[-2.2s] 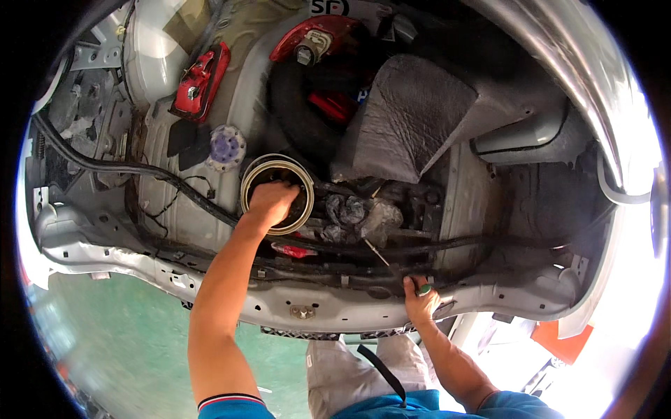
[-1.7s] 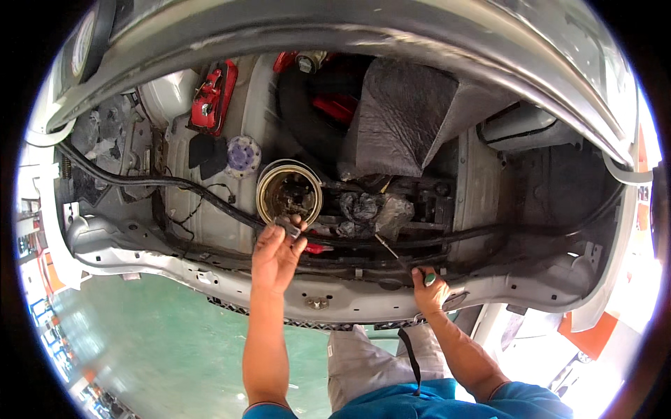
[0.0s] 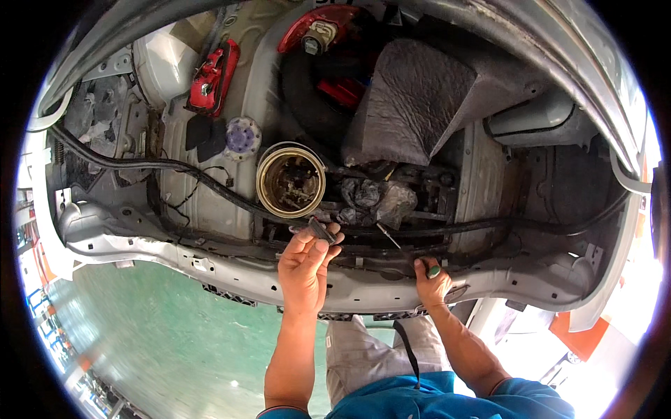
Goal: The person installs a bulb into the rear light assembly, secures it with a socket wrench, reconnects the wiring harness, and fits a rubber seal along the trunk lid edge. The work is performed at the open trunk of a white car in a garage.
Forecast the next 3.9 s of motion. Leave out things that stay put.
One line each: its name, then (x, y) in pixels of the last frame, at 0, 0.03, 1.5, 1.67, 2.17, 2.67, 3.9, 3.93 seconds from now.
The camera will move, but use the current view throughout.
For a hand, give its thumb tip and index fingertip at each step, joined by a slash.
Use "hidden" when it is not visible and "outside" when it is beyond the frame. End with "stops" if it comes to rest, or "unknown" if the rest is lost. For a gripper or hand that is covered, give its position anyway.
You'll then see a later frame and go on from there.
black plastic retaining bracket: (322, 230) (322, 230) hidden hidden hidden hidden (559, 207) (554, 207)
right hand: (417, 261)/(422, 260) (417, 261)/(423, 260) (486, 279)/(480, 278) (504, 267)/(497, 265) (532, 241)/(525, 236) (542, 234)/(534, 225) (462, 263)/(465, 248) (461, 261)/(465, 245)

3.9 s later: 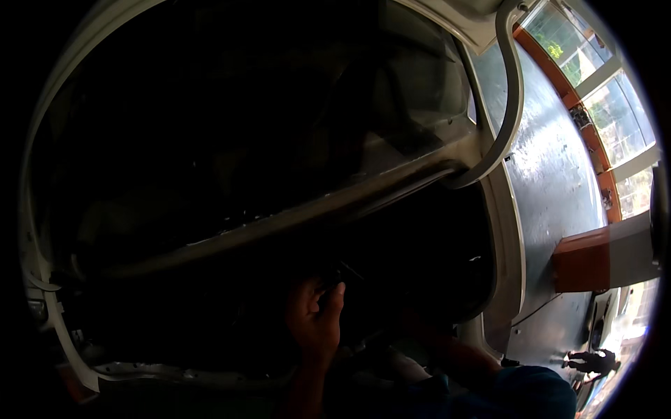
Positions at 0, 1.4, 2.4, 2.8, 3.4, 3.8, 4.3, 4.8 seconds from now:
black plastic retaining bracket: (331, 279) (265, 351) (267, 351) (267, 350) (269, 350) (266, 350) (248, 359) (253, 364)
small metal nut: hidden hidden hidden hidden hidden (228, 304) (252, 345) (258, 351)
left hand: (341, 285)/(326, 266) (270, 354)/(260, 350) (271, 354)/(261, 348) (271, 354)/(261, 348) (274, 354)/(262, 348) (271, 353)/(261, 348) (254, 367)/(243, 355) (263, 374)/(246, 359)
right hand: (392, 309)/(387, 296) (290, 285)/(291, 281) (234, 295)/(233, 291) (234, 294)/(232, 291) (230, 291)/(230, 292) (229, 305)/(232, 302) (259, 347)/(250, 340) (265, 358)/(257, 345)

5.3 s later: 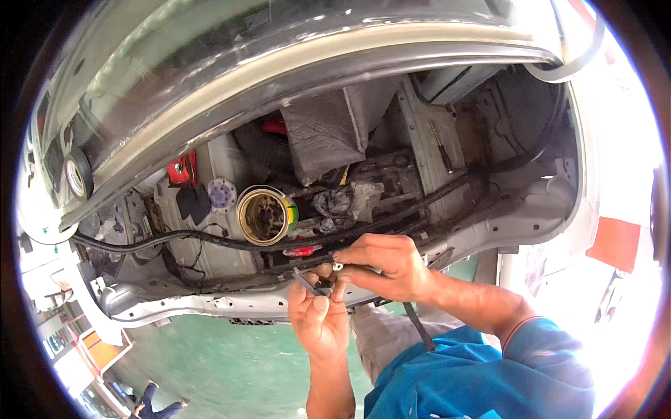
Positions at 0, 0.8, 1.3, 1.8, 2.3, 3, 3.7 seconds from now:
black plastic retaining bracket: (313, 283) (441, 299) (515, 382) (507, 417) (494, 407) (429, 325) hidden
small metal nut: (338, 267) (482, 312) (545, 373) (522, 415) (510, 407) hidden hidden
left hand: (322, 303)/(311, 275) (431, 328)/(415, 300) (508, 397)/(503, 394) outside outside/(468, 395) (424, 336)/(401, 301) unknown
right hand: (347, 277)/(339, 256) (482, 318)/(491, 306) (542, 372)/(555, 367) (526, 414)/(518, 412) (514, 409)/(508, 403) (456, 331)/(452, 313) unknown

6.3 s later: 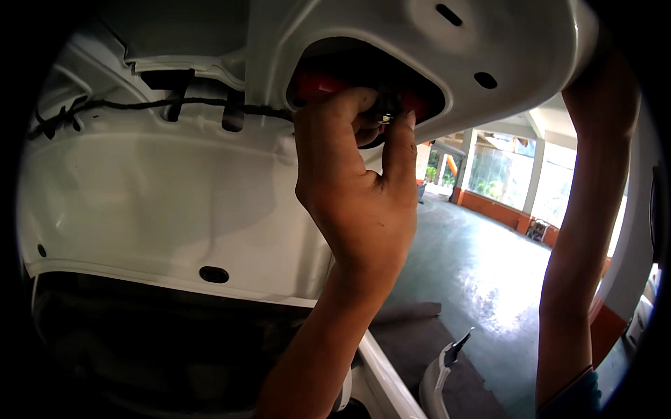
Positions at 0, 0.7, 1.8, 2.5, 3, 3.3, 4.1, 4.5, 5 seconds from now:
black plastic retaining bracket: (385, 103) (382, 98) (358, 107) (349, 101) (375, 100) (396, 103) (420, 102) (417, 99) (415, 97)
small metal nut: (386, 118) (382, 108) hidden hidden (373, 117) (397, 117) (415, 114) (413, 108) hidden
left hand: (400, 118)/(368, 91) (398, 110)/(367, 85) (378, 126)/(339, 92) (381, 112)/(322, 84) (390, 118)/(354, 93) (411, 122)/(358, 97) (433, 118)/(390, 102) (424, 114)/(394, 90) (424, 108)/(395, 83)

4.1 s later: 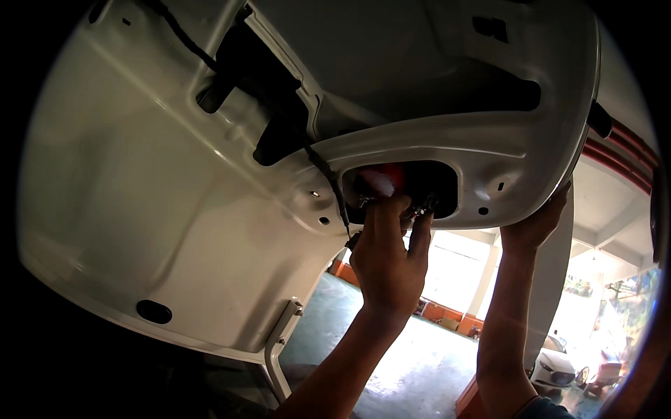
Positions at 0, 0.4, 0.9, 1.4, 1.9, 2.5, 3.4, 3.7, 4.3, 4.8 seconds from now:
left hand: (427, 216)/(408, 199) (421, 212)/(419, 193) (427, 210)/(425, 191) (427, 216)/(431, 190) (430, 217)/(435, 192) (432, 224)/(435, 198) (438, 240)/(445, 216) (439, 249)/(448, 224) (446, 254)/(452, 230) (442, 239)/(434, 222)
right hand: (564, 183)/(549, 154) (567, 181)/(551, 151) (571, 179)/(551, 149) (565, 188)/(545, 157) (564, 191)/(545, 163) (567, 200)/(551, 171) (567, 228)/(562, 204) (571, 249)/(562, 225) (566, 261)/(557, 242) (568, 235)/(567, 214)

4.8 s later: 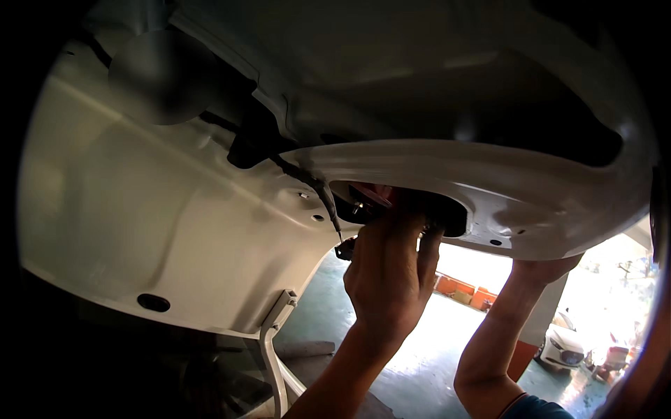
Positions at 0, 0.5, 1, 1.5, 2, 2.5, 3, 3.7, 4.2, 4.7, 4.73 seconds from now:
left hand: (431, 226)/(417, 210) (406, 210)/(390, 204) (401, 208)/(384, 203) (387, 211)/(378, 197) (387, 210)/(376, 197) (389, 206)/(376, 189) (385, 207)/(365, 204) (388, 222)/(359, 192) (401, 242)/(366, 196) (404, 237)/(375, 194) (400, 235)/(372, 196)
right hand: (575, 221)/(575, 197) (574, 194)/(558, 163) (559, 180)/(543, 152) (590, 199)/(568, 172) (600, 183)/(544, 143) (605, 197)/(560, 166) (605, 194)/(559, 175) (580, 176)/(548, 175) (566, 181)/(547, 160) (559, 144)/(538, 131) (558, 144)/(538, 131)

